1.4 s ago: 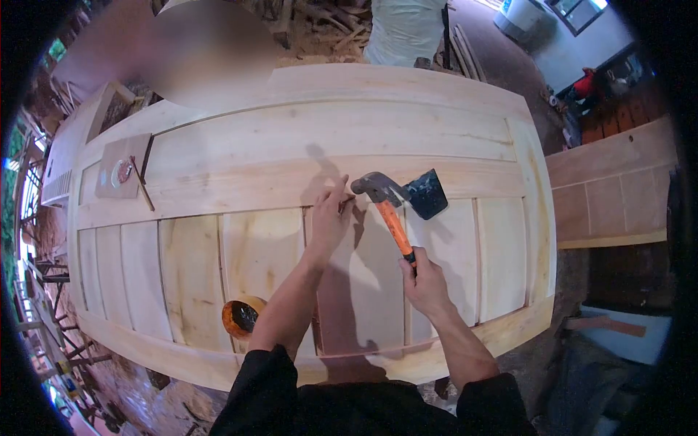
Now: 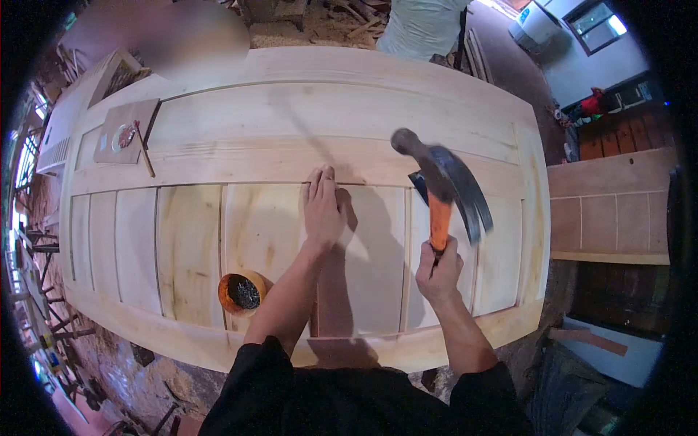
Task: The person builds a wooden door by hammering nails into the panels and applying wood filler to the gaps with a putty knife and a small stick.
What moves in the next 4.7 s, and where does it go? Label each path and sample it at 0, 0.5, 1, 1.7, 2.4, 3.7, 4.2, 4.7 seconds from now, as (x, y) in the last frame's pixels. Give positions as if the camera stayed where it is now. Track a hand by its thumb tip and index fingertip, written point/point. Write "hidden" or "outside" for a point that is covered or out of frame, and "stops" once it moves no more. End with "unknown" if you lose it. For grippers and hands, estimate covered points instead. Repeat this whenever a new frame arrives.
claw hammer with orange handle: (440, 204) (399, 205) (422, 282) (435, 322) (387, 367) (386, 377) (395, 364) (382, 364)
orange cup of nails: (242, 292) (242, 292) (242, 292) (242, 292) (242, 292) (242, 292) (241, 292) (306, 294)
left hand: (336, 198)/(330, 170) (299, 241)/(296, 233) (251, 301)/(243, 296) (287, 329)/(292, 323) (354, 345)/(355, 340) (315, 332)/(316, 323) (247, 301)/(239, 286) (305, 292)/(306, 285)
right hand: (423, 244)/(429, 237) (413, 243)/(420, 242) (414, 309)/(415, 311) (417, 351)/(421, 352) (390, 399)/(398, 390) (385, 402)/(394, 395) (390, 394)/(398, 390) (389, 390)/(399, 386)

